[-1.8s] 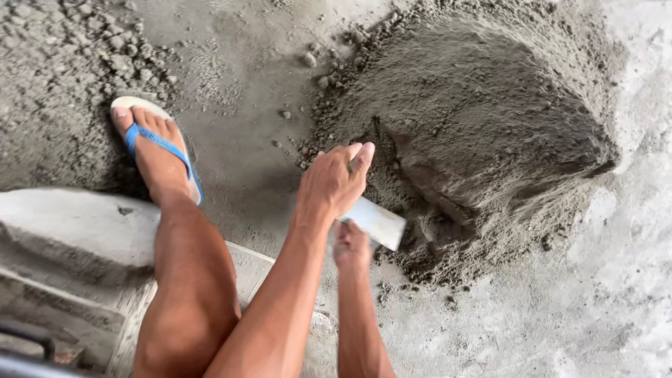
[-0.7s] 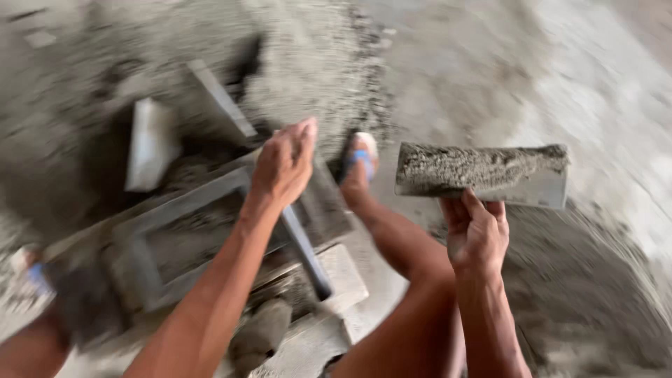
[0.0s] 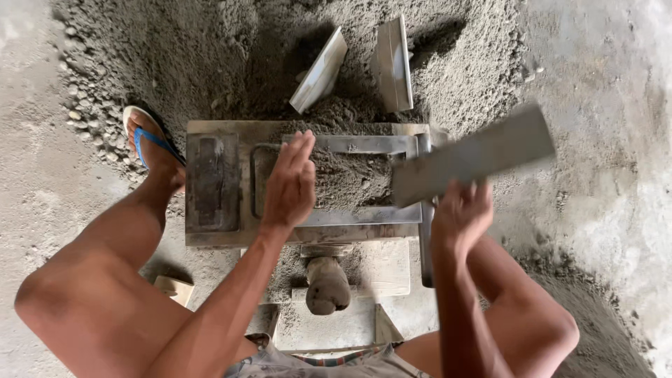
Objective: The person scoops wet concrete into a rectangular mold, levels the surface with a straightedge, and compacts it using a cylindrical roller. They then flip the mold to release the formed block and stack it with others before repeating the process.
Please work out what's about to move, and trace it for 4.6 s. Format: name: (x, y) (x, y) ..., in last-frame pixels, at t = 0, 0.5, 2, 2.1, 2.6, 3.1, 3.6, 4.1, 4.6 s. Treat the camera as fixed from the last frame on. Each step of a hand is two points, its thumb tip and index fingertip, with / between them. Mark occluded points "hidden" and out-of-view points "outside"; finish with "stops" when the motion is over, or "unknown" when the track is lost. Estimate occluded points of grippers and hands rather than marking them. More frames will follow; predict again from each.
flat steel trowel: (472, 155) (336, 185) (365, 179) (388, 178) (405, 183) (442, 161) (386, 176) (637, 299) (454, 284)
left hand: (307, 167)/(316, 142) (283, 160)/(293, 133) (288, 175)/(291, 141) (257, 170)/(258, 132) (318, 179)/(321, 143) (324, 175)/(325, 140) (321, 176)/(325, 144) (644, 278)/(632, 268) (615, 293)/(588, 288)
right hand: (459, 186)/(464, 178) (346, 193)/(379, 163) (358, 186)/(378, 184) (382, 186)/(406, 179) (410, 194)/(433, 174) (447, 170)/(455, 161) (389, 182)/(401, 184) (647, 312)/(647, 311) (463, 296)/(459, 301)

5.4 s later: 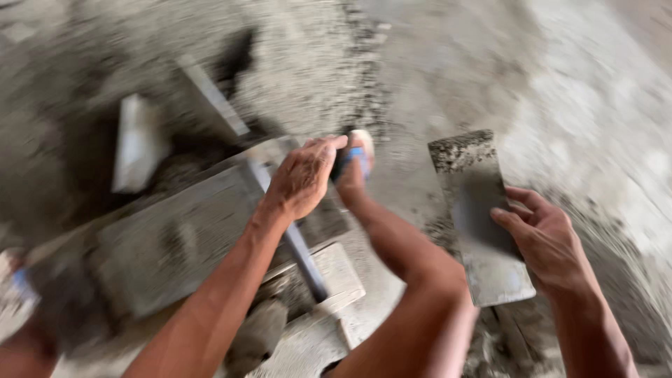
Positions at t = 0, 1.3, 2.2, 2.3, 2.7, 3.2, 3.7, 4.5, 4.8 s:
flat steel trowel: (481, 217) (114, 277) (201, 168) (172, 188) (173, 217) (203, 225) (251, 176) (206, 228) (261, 196)
left hand: (331, 159)/(347, 146) outside (104, 249)/(95, 216) (100, 250)/(87, 217) (72, 261)/(65, 225) (96, 251)/(92, 216) (114, 246)/(107, 211) (114, 254)/(106, 215) (115, 254)/(105, 218)
right hand: (497, 215)/(496, 196) (123, 279)/(142, 242) (229, 168)/(233, 153) (182, 184)/(188, 179) (179, 228)/(201, 218) (216, 234)/(233, 200) (270, 182)/(282, 169) (211, 235)/(232, 211) (270, 204)/(291, 184)

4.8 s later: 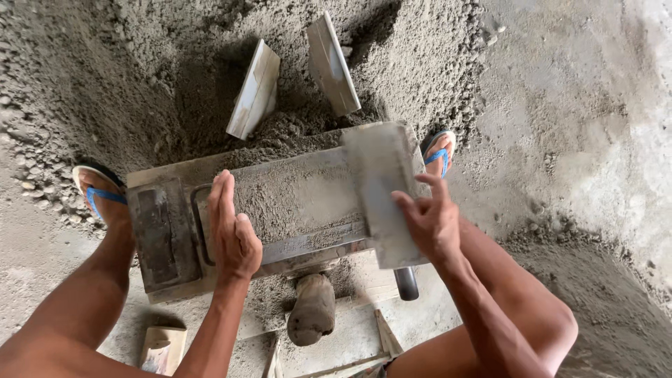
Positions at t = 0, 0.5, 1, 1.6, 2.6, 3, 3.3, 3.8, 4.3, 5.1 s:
flat steel trowel: (386, 195) (591, 199) (572, 298) (550, 283) (550, 283) (550, 283) (550, 283) (550, 283) (550, 283) hidden
dark rectangular press plate: (164, 235) (164, 235) (164, 235) (164, 235) (160, 223) (153, 235) (267, 201) (308, 199) (307, 202) (294, 205)
cylindrical steel roller bar: (402, 273) (402, 273) (402, 273) (402, 273) (402, 273) (402, 273) (390, 218) (396, 215) (398, 224) (319, 248)
left hand: (240, 222)/(234, 183) (539, 193)/(551, 170) (639, 278)/(611, 274) (449, 90)/(451, 95) (167, 218)/(124, 236) (157, 222)/(120, 232) (282, 228)/(256, 196) (339, 224)/(316, 189) (336, 222)/(322, 179) (284, 256)/(263, 188)
right hand: (390, 204)/(412, 188) (595, 208)/(606, 205) (575, 325)/(577, 304) (416, 219)/(407, 193) (239, 222)/(228, 211) (360, 205)/(360, 189) (407, 213)/(399, 217) (411, 213)/(406, 208) (419, 218)/(414, 207) (298, 217)/(306, 245)

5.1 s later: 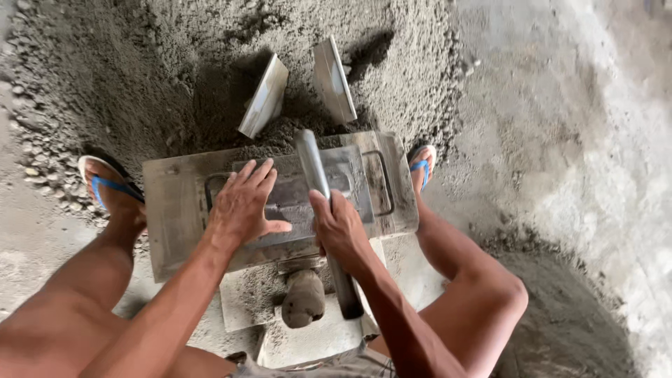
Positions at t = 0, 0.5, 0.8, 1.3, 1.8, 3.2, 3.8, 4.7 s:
cylindrical steel roller bar: (329, 223) (338, 226) (340, 190) (325, 231) (323, 231) (329, 230) (326, 216) (326, 228)
left hand: (291, 239)/(275, 181) (290, 235)/(276, 179) (291, 236)/(275, 181) (289, 237)/(275, 182) (287, 234)/(275, 182) (291, 232)/(274, 180) (285, 235)/(269, 181) (277, 238)/(264, 182)
right hand: (311, 199)/(314, 225) (327, 198)/(323, 221) (341, 195)/(328, 191) (315, 214)/(315, 236) (313, 215)/(315, 234) (323, 207)/(317, 231) (316, 195)/(313, 226) (317, 206)/(315, 234)

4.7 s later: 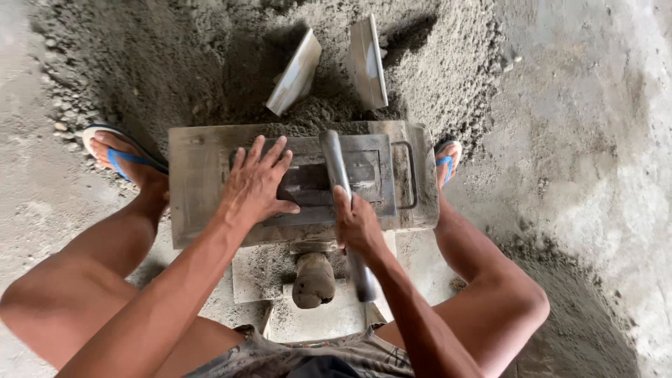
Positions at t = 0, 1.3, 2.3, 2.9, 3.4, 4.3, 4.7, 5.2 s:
rectangular metal mold with handles: (323, 180) (323, 180) (323, 180) (323, 180) (323, 180) (327, 181) (329, 160) (329, 255)
dark rectangular press plate: (319, 180) (319, 182) (322, 185) (324, 181) (327, 177) (327, 177) (331, 156) (325, 259)
cylindrical steel roller bar: (348, 215) (349, 218) (355, 199) (341, 215) (369, 224) (417, 171) stops
left hand: (297, 220)/(288, 162) (299, 222)/(288, 165) (307, 217)/(295, 167) (309, 218)/(297, 166) (314, 213)/(296, 163) (242, 149)/(249, 167) (247, 128)/(236, 146) (271, 181)/(263, 202)
right hand: (341, 192)/(336, 221) (341, 200)/(337, 225) (354, 189)/(344, 210) (334, 199)/(330, 223) (363, 195)/(348, 225) (403, 147)/(402, 139) (401, 121)/(399, 119) (403, 256)/(379, 264)

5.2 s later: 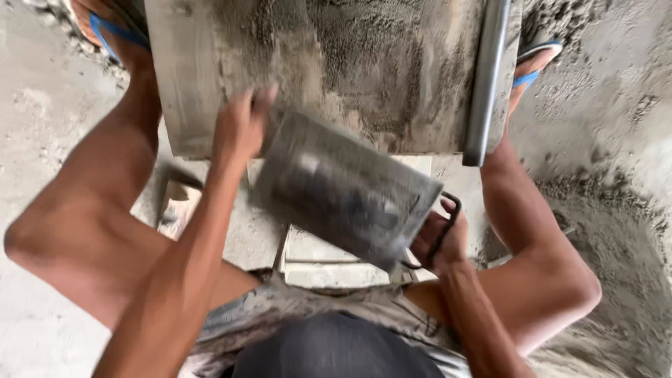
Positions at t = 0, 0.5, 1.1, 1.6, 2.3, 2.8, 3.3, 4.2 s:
rectangular metal mold with handles: (346, 191) (342, 239) (334, 201) (320, 191) stops
dark rectangular press plate: (341, 196) (342, 249) (333, 251) (341, 233) (230, 130) (166, 84) (168, 104) hidden
left hand: (272, 91)/(266, 119) (239, 205)/(248, 231) (265, 198)/(264, 207) (357, 276)/(346, 228) (247, 138)/(211, 126) (185, 73)/(151, 80) (204, 163)/(238, 168) unknown
right hand: (439, 198)/(408, 203) (465, 214)/(442, 230) (420, 202)/(417, 205) (402, 273)/(406, 238) (278, 123)/(248, 96) (207, 49)/(188, 22) (466, 184)/(445, 162) unknown

